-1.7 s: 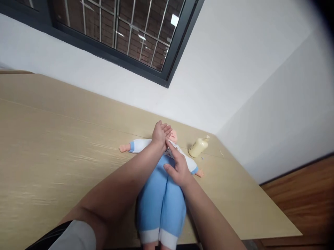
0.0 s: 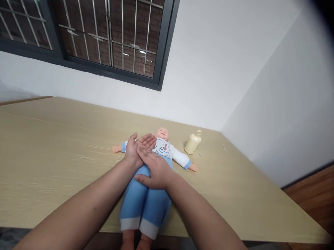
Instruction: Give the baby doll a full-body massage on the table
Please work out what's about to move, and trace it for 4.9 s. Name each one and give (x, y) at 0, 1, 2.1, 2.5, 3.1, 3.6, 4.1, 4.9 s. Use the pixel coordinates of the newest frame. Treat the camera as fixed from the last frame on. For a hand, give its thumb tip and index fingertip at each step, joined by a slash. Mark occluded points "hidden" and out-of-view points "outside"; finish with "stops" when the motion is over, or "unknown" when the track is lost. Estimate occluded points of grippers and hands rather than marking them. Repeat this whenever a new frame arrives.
left hand: (138, 132)/(150, 134) (149, 145)/(148, 141) (164, 161)/(167, 149) (159, 152)/(161, 146) (157, 160)/(155, 143) (158, 160)/(157, 143) (158, 169)/(165, 155) (154, 154)/(154, 144)
right hand: (133, 180)/(136, 148) (151, 160)/(145, 153) (164, 160)/(164, 144) (164, 165)/(164, 146) (168, 152)/(166, 144) (157, 164)/(155, 149) (167, 161)/(166, 146) (167, 155)/(169, 148)

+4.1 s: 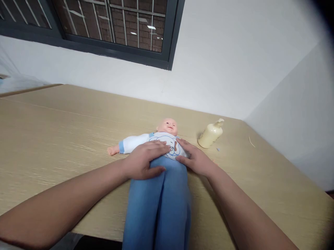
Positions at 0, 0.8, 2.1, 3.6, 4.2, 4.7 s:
left hand: (165, 169)/(174, 150) (160, 148)/(161, 136) (160, 147)/(160, 137) (163, 159)/(162, 136) (164, 159)/(162, 136) (168, 179)/(180, 155)
right hand: (177, 158)/(176, 139) (176, 150)/(179, 141) (181, 157)/(179, 138) (170, 167)/(160, 152) (177, 161)/(176, 139) (177, 163)/(176, 140)

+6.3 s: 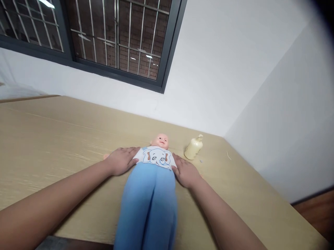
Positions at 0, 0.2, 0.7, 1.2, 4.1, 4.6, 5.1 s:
left hand: (138, 158)/(140, 149) (135, 161)/(137, 149) (122, 158)/(120, 145) (116, 157)/(116, 153) (117, 156)/(116, 152) (116, 154)/(115, 152) (116, 157)/(116, 153)
right hand: (172, 166)/(173, 154) (177, 170)/(179, 157) (187, 173)/(189, 163) (194, 170)/(196, 169) (197, 171)/(193, 163) (195, 164)/(194, 164) (194, 172)/(193, 163)

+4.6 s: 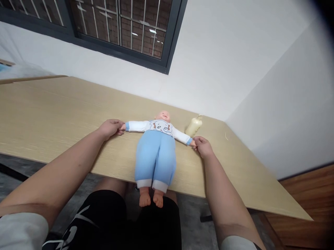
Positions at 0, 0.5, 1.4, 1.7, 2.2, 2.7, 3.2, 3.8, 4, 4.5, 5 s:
left hand: (126, 127)/(125, 126) (127, 129)/(126, 126) (127, 129)/(127, 127) (128, 129)/(126, 128) (126, 129)/(125, 127) (127, 131)/(125, 128) (126, 128)/(125, 125) (131, 117)/(127, 118) (143, 115)/(141, 114) (157, 129)/(159, 126) (134, 116)/(134, 116)
right hand: (193, 139)/(193, 140) (193, 145)/(192, 139) (193, 144)/(191, 139) (192, 144)/(192, 140) (193, 144)/(192, 139) (191, 142)/(190, 140) (194, 144)/(192, 139) (192, 131)/(192, 134) (182, 124)/(182, 123) (164, 134)/(167, 125) (191, 127)/(189, 125)

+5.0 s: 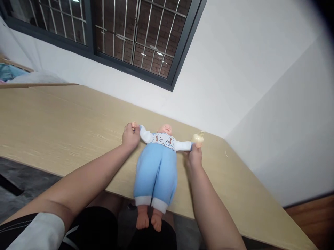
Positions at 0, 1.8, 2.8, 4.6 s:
left hand: (138, 127)/(138, 127) (144, 129)/(141, 126) (159, 152)/(163, 140) (159, 143)/(161, 138)
right hand: (193, 143)/(191, 140) (186, 143)/(192, 141) (167, 148)/(167, 143) (169, 145)/(167, 142)

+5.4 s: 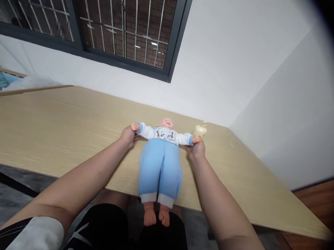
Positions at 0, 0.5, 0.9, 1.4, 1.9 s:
left hand: (138, 122)/(140, 125) (158, 134)/(158, 130) (156, 131)/(156, 129) (139, 122)/(146, 125) unknown
right hand: (197, 135)/(192, 133) (172, 137)/(171, 134) (177, 136)/(174, 133) (196, 134)/(187, 133) (173, 136)/(178, 131)

